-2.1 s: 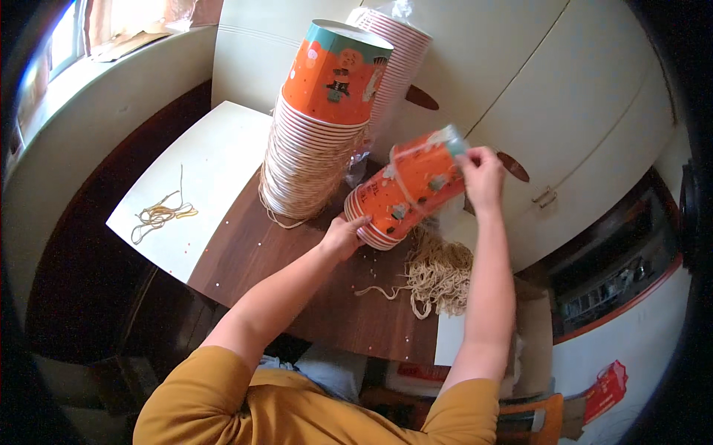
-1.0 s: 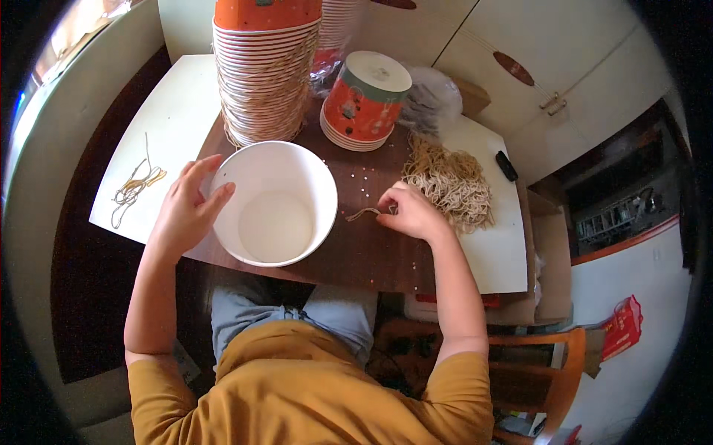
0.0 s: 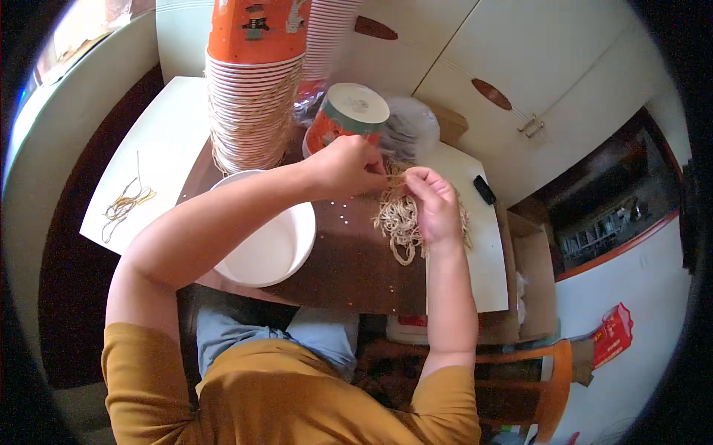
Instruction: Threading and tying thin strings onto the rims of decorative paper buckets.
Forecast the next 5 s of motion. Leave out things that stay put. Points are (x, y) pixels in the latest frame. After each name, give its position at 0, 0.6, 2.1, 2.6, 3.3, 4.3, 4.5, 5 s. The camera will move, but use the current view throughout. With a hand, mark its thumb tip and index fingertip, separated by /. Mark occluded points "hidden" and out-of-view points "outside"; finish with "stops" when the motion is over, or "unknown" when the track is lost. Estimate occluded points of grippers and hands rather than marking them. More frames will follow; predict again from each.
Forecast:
orange paper bucket: (265, 234) (265, 234) (265, 234) (265, 234) (265, 234) (265, 234) (266, 215) (266, 201)
thin beige string: (396, 176) (485, 161) (297, 231) (258, 287) (225, 201) (228, 220) (250, 239) (252, 247)
left hand: (379, 186)/(370, 181) (321, 183)/(323, 175) (274, 243)/(273, 238) (248, 301)/(250, 295) (203, 204)/(208, 197) (222, 230)/(216, 228) (223, 250)/(216, 249) (234, 250)/(246, 251)
right hand: (409, 175)/(405, 174) (632, 118)/(626, 123) (308, 230)/(307, 227) (266, 296)/(262, 280) (234, 204)/(240, 208) (236, 228)/(245, 214) (256, 295)/(262, 226) (277, 253)/(270, 238)

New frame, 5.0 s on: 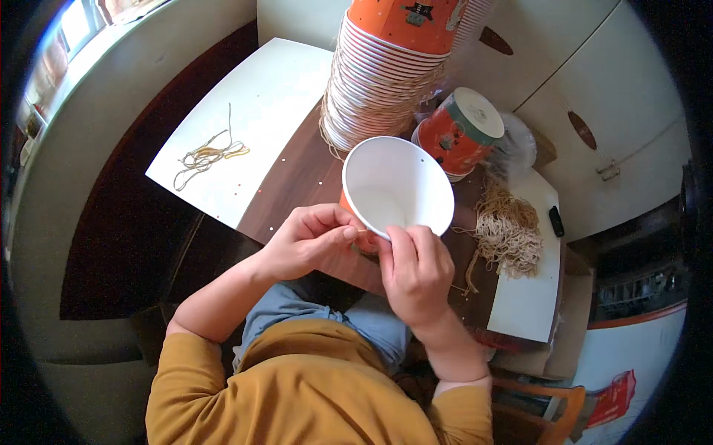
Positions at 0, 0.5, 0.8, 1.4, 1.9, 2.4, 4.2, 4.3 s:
orange paper bucket: (397, 191) (403, 204) (401, 206) (370, 192) (344, 181) (342, 181) (349, 172) (352, 174)
thin beige string: (369, 234) (381, 254) (382, 258) (364, 254) (344, 244) (345, 248) (339, 232) (339, 232)
left hand: (353, 234)/(364, 237) (362, 271)/(377, 261) (360, 271)/(372, 264) (352, 264)/(352, 258) (336, 248)/(333, 244) (336, 255)/(339, 248) stops
right hand: (388, 245)/(391, 229) (351, 299)/(355, 291) (401, 268)/(392, 240) (374, 262)/(376, 255) (355, 247)/(347, 235) (360, 242)/(343, 234) (346, 249)/(350, 233) (345, 249)/(348, 234)

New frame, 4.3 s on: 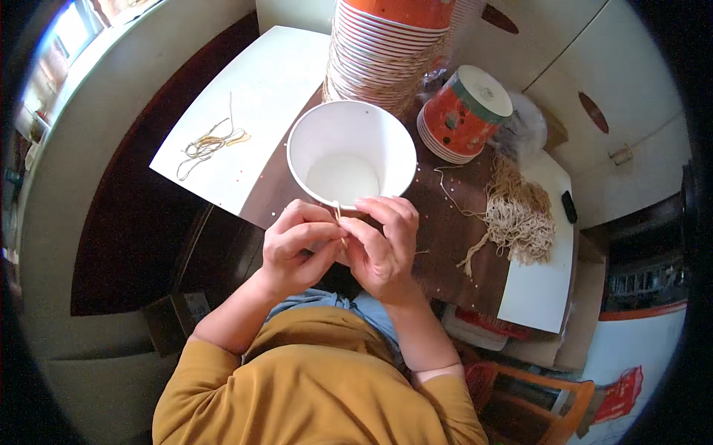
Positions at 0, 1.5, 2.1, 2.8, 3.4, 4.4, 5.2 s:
orange paper bucket: (351, 156) (432, 229) stops
thin beige string: (339, 216) (411, 255) (427, 262) (452, 261) (427, 244) stops
left hand: (339, 239)/(340, 232) (397, 187)/(400, 179) (426, 176)/(426, 176) (429, 194)/(427, 184) (399, 171)/(408, 157) (385, 194)/(390, 189) (378, 199)/(386, 189)
right hand: (345, 233)/(347, 218) (393, 187)/(394, 160) (449, 177)/(447, 170) (450, 193)/(453, 185) (427, 178)/(419, 183) (400, 190)/(401, 198) (399, 195)/(400, 203)

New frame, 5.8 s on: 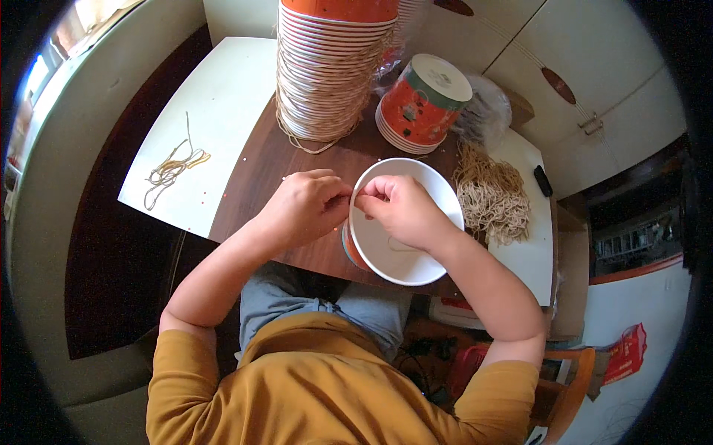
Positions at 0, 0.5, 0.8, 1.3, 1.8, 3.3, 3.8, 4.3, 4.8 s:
orange paper bucket: (404, 225) (390, 202) (388, 203) (384, 229) (390, 221) (302, 189) (302, 189) (274, 193) (272, 196)
thin beige string: (393, 244) (353, 224) (358, 240) (344, 241) (342, 260) (313, 211) (306, 218) (279, 216) (286, 217)
left hand: (344, 201)/(343, 196) (308, 224)/(316, 227) (342, 224)/(349, 221) (342, 246)/(351, 245) (338, 273)/(340, 262) (308, 260)/(305, 251) (299, 260)/(299, 251) (295, 262)/(290, 257) (288, 263)/(284, 258)
right hand: (356, 202)/(356, 199) (360, 271)/(368, 228) (381, 268)/(385, 249) (356, 208)/(364, 192) (360, 273)/(364, 267) (328, 249)/(310, 242) (320, 258)/(317, 254) (303, 268)/(293, 256) (303, 254)/(294, 254)

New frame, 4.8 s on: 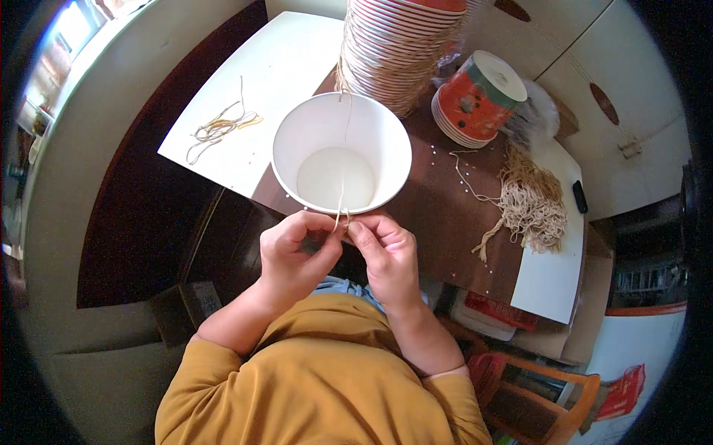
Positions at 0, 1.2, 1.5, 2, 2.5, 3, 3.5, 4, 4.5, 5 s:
orange paper bucket: (341, 154) (341, 152) (342, 151) (342, 154) (336, 153) (341, 147) (330, 155) (361, 148) (397, 100) hidden
thin beige string: (342, 184) (341, 180) (347, 180) (345, 180) (334, 181) (328, 168) (324, 157) (353, 152) (397, 134) outside
left hand: (337, 230)/(334, 225) (332, 230)/(333, 221) (337, 233)/(345, 221) (336, 235)/(338, 230) (333, 232)/(333, 229) (336, 227)/(331, 225) (295, 211)/(291, 218) (306, 215)/(298, 221) (265, 131)/(297, 115) unknown
right hand: (353, 224)/(343, 223) (359, 225)/(347, 219) (358, 227)/(345, 222) (363, 219)/(349, 221) (373, 209)/(364, 209) (339, 230)/(345, 215) (339, 222)/(347, 219) (392, 183)/(416, 131) (462, 110)/(459, 87) unknown

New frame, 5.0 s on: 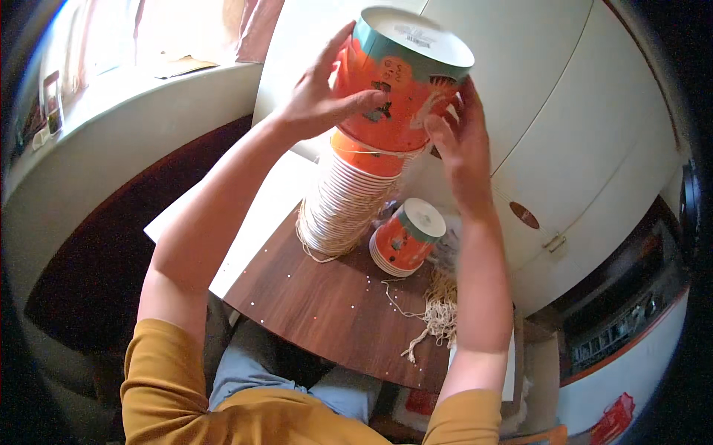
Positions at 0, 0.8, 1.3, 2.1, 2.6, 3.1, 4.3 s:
orange paper bucket: (399, 83) (383, 129) (379, 138) stops
orange paper bucket: (409, 234) (409, 233) (412, 231) (478, 193) (349, 286) (347, 308) (347, 308)
short stack of orange paper buckets: (398, 255) (398, 255) (397, 248) (398, 226) (403, 232) stops
thin beige string: (373, 152) (362, 173) (362, 173) hidden hidden hidden hidden
thin beige string: (397, 306) (397, 306) (397, 306) (397, 306) (397, 306) (388, 271) (363, 274)
left hand: (383, 108)/(352, 28) (358, 164)/(327, 122) (371, 257)/(358, 249) (380, 240)/(380, 245) (319, 267)/(317, 265) (323, 270)/(312, 264) (346, 280)/(341, 278)
right hand: (425, 117)/(458, 80) (408, 202)/(411, 194) (430, 220)/(437, 217) (511, 202)/(514, 202) (393, 314)/(386, 311) (397, 268)/(398, 269) (361, 284)/(362, 265)

